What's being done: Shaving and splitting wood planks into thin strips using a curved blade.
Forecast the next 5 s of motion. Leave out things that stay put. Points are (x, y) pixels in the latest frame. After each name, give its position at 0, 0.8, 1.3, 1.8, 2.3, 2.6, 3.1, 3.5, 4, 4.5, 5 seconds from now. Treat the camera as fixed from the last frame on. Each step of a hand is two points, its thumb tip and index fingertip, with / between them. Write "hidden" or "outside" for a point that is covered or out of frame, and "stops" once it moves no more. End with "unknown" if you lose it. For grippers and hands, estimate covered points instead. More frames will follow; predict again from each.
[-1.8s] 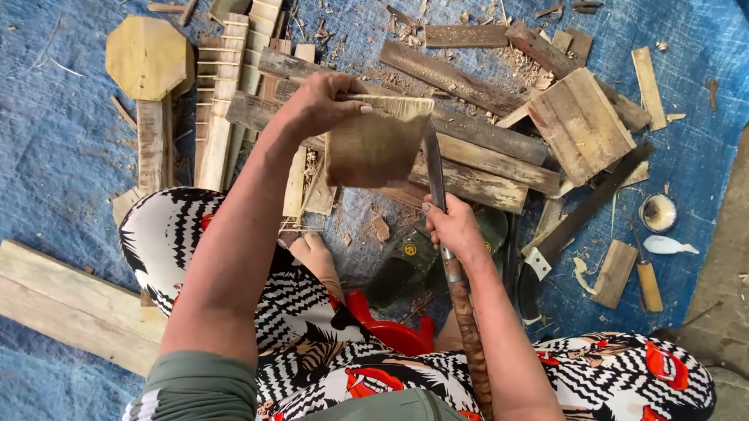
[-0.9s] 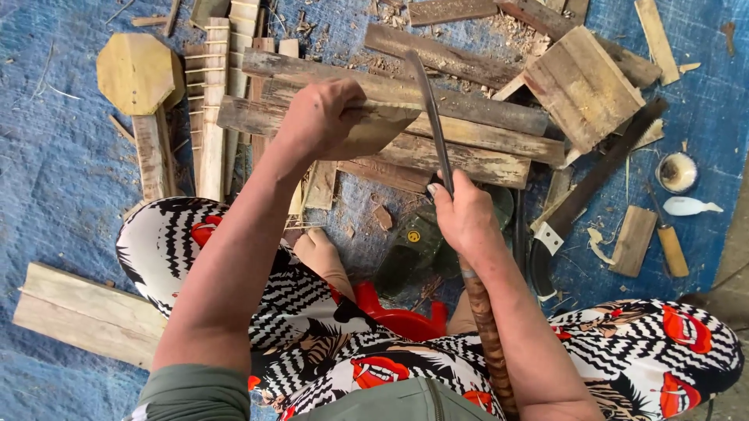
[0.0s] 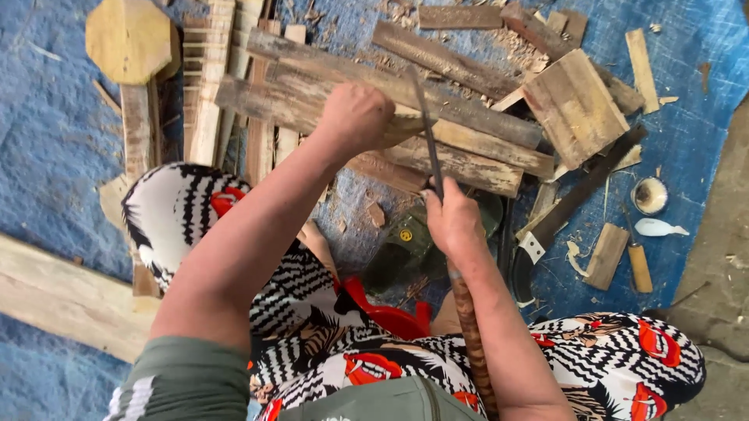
small flat wooden board: (398, 126) (402, 131) (406, 128) (410, 132) stops
curved blade with long wooden handle: (453, 263) (456, 252) (453, 255) (469, 264) (458, 252) (470, 264) (459, 254) (482, 278) (459, 248) stops
left hand: (383, 122)/(374, 123) (404, 135)/(380, 131) (389, 122)/(384, 129) (391, 122)/(384, 132) (393, 122)/(390, 132) (389, 120)/(387, 131) (401, 122)/(392, 132) (397, 120)/(391, 129) (407, 126)/(396, 133) (400, 122)/(398, 127) (405, 129)/(394, 131)
right hand: (431, 194)/(436, 184) (430, 190)/(425, 185) (427, 186)/(437, 184) (437, 190)/(444, 174) (431, 187)/(426, 182) (437, 187)/(444, 175) (435, 185)/(433, 181) (454, 192)/(458, 171) (431, 187)/(426, 185) (431, 188)/(439, 185) (433, 182)/(429, 182)

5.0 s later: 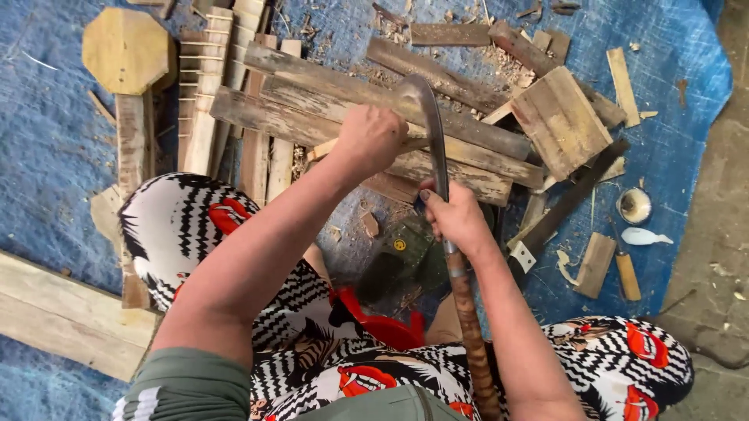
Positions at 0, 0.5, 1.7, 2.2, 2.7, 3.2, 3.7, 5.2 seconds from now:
right hand: (427, 192)/(422, 192) (429, 190)/(436, 190) (435, 190)/(435, 185) (426, 192)/(432, 192) (421, 193)/(415, 192) (427, 183)/(430, 185) (420, 192)/(411, 190) (425, 191)/(425, 187)

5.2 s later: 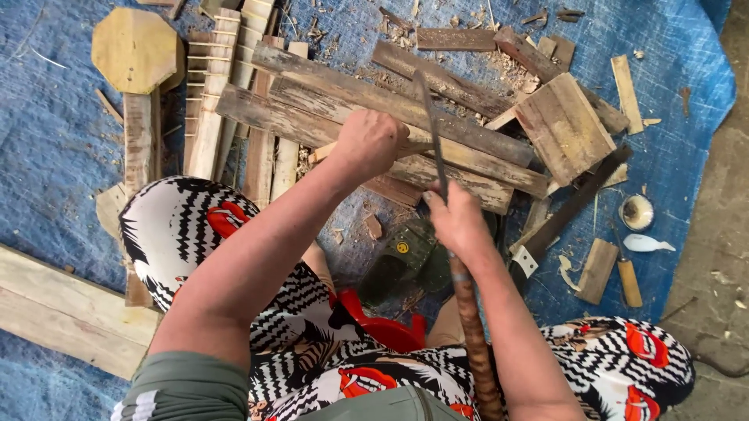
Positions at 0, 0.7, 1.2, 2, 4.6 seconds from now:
small flat wooden board: (407, 149) (408, 149) (402, 149) (402, 148) (419, 136)
left hand: (394, 143)/(391, 149) (398, 148)/(389, 149) (391, 142)/(388, 144) (390, 141)/(383, 145) (438, 133)/(399, 141)

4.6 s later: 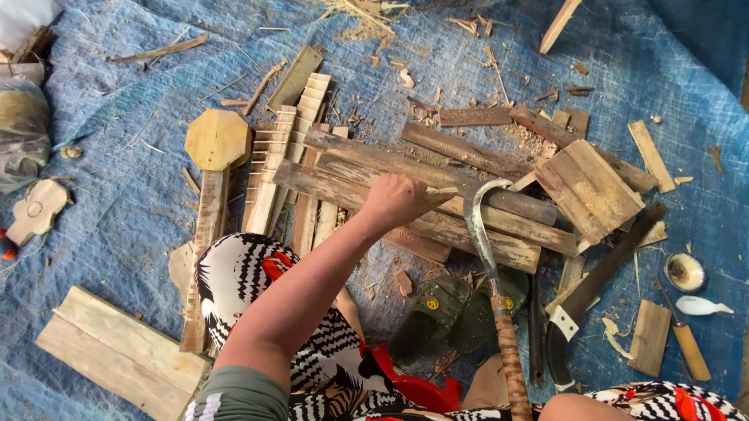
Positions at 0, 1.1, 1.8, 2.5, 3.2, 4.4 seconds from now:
curved blade with long wooden handle: (500, 306) (475, 332) (468, 325) (476, 336) (489, 344) (473, 320)
left hand: (445, 197)/(412, 205) (414, 203)/(408, 205) (412, 203)/(407, 211) (411, 204)/(410, 213) (416, 204)/(416, 216) (426, 210)/(424, 205)
right hand: (340, 56)/outside (453, 260)/(455, 272) (448, 259)/(450, 270) (444, 262)/(454, 266) (456, 262)/(464, 265) (446, 260)/(449, 264)

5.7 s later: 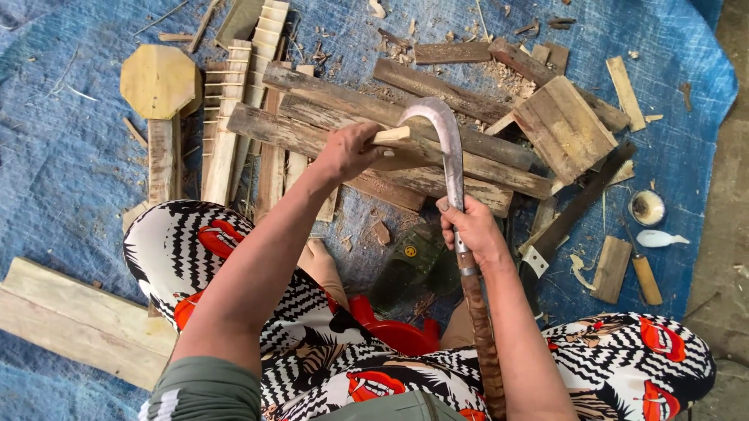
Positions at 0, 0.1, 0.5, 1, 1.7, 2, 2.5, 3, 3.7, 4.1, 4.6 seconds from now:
small flat wooden board: (392, 152) (396, 155) (377, 179) (394, 183) (418, 161) (443, 190) (451, 195) (467, 195) (461, 210) (459, 206) (464, 190)
curved blade with long wooden handle: (465, 257) (463, 261) (458, 277) (473, 283) (506, 276) (511, 283) (516, 284) (523, 281) (522, 290) (518, 297) (520, 301)
left hand: (383, 152)/(385, 136) (386, 154)/(385, 140) (388, 160)/(380, 150) (399, 176)/(403, 155) (396, 122)/(400, 123) (426, 154)/(427, 146) (442, 174)/(445, 153) (445, 182)/(448, 160) (441, 175)/(443, 160) (445, 185)/(446, 164) (462, 227)/(465, 210)
right hand: (441, 204)/(441, 208) (439, 208)/(439, 211) (433, 220)/(431, 222) (449, 223)/(446, 225) (499, 212)/(489, 208) (525, 206)/(493, 228) (521, 217)/(497, 243) (539, 214)/(505, 241) (528, 244)/(512, 256) (521, 239)/(506, 253) (515, 239)/(510, 250)

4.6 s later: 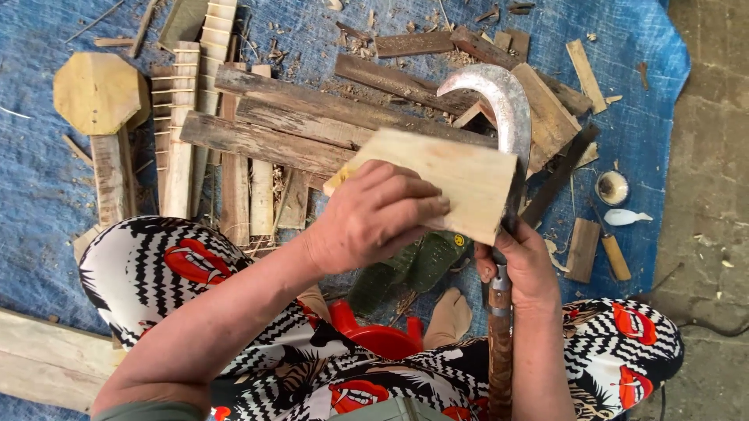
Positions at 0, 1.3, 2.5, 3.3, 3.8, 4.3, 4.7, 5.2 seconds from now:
small flat wooden board: (439, 181) (425, 239) (349, 152) (343, 161) (348, 152) (349, 150) stops
curved blade with long wooden handle: (501, 288) (482, 298) (427, 274) (416, 269) (415, 267) (418, 266) (430, 273) (417, 258)
left hand: (439, 221)/(441, 204) (407, 239)/(402, 228) (340, 140)/(334, 140) (351, 154)/(335, 151) (341, 146)/(324, 150) (343, 142)/(332, 148) (343, 142)/(330, 147) (350, 147)/(332, 149)
right hand: (493, 227)/(489, 237) (458, 234)/(456, 230) (400, 201)/(402, 200) (392, 202)/(388, 210) (390, 201)/(388, 203) (389, 202)/(385, 197) (397, 197)/(399, 181) (390, 206)/(382, 205)

